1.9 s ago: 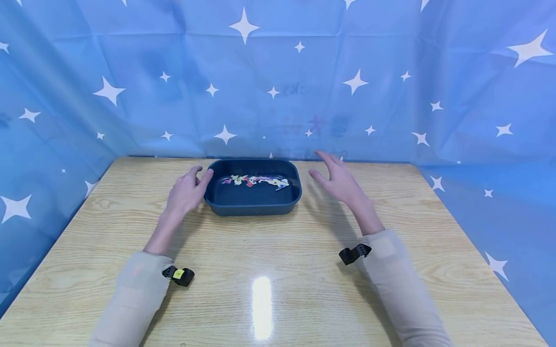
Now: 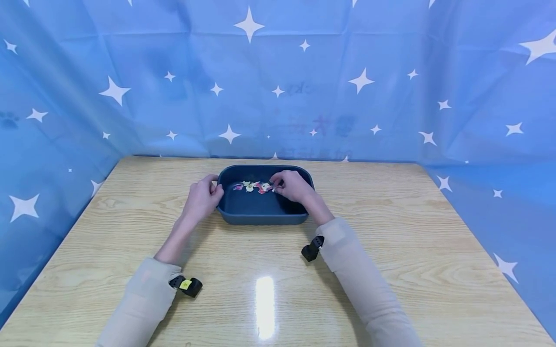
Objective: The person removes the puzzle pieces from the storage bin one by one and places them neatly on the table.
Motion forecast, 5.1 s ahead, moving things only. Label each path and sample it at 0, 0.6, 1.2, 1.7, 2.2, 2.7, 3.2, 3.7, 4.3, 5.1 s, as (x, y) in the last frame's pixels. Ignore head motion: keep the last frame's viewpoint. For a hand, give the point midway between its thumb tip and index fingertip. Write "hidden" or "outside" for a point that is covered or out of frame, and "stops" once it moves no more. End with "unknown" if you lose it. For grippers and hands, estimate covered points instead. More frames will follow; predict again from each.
narrow purple puzzle piece: (275, 187) (272, 192) (273, 169) (282, 163) (301, 160) (316, 167) (320, 183) stops
right hand: (279, 186) (280, 192) (280, 173) (291, 164) (309, 159) (324, 165) (331, 182) (336, 177) (320, 164) (291, 181)

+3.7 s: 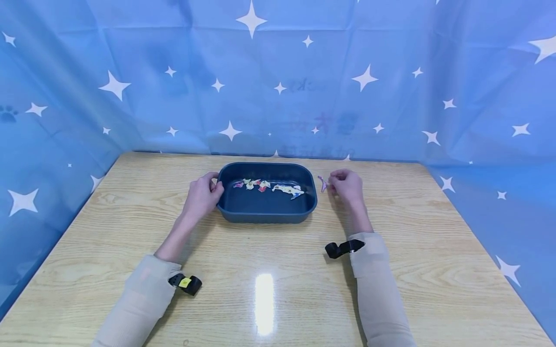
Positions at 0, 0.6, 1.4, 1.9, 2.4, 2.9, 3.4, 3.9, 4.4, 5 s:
large white and blue puzzle piece: (288, 190) (288, 190) (288, 190) (282, 190) (276, 193) (280, 180) (287, 174) (297, 165) (316, 165) (329, 175)
right hand: (338, 176) (322, 163) (292, 180) (292, 188) (285, 197) (286, 178) (294, 170) (307, 163) (325, 164) (341, 173)

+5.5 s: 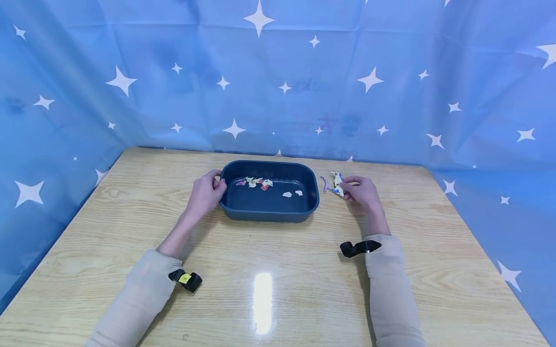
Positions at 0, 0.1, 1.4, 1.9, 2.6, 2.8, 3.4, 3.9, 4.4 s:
right hand: (348, 183) (349, 183) (346, 169) (330, 164) (299, 173) (294, 177) (288, 187) (291, 192) (286, 187)

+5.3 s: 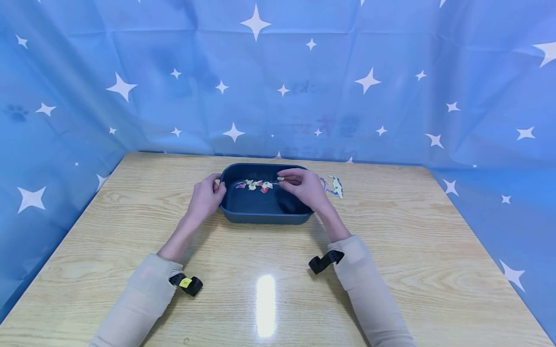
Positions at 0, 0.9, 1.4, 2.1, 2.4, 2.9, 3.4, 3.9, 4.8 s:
small pale green puzzle piece: (281, 178) (299, 172) (322, 168) (347, 179) (351, 184) stops
right hand: (286, 179) (305, 172) (329, 169) (355, 179) (358, 185) (354, 186) (353, 189) (361, 185) (341, 169)

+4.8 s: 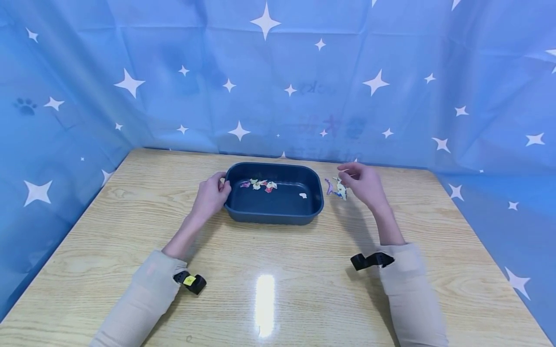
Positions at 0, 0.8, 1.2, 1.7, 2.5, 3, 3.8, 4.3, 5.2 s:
small pink and white puzzle piece: (303, 195) (303, 195) hidden hidden (287, 192) (287, 181) (312, 172) (339, 173) (366, 187)
right hand: (347, 171) (309, 178) (305, 191) (295, 189) (288, 189) (293, 180) (321, 172) (347, 173) (376, 188)

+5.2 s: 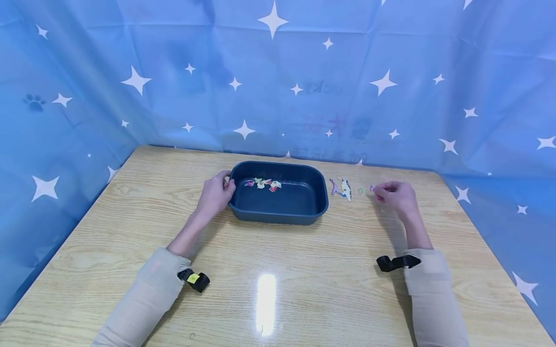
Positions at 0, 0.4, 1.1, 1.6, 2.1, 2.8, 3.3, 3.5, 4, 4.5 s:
right hand: (382, 189) (379, 195) (382, 189) (375, 180) (355, 174) (318, 173) (302, 174) (295, 175) (283, 183) (285, 190)

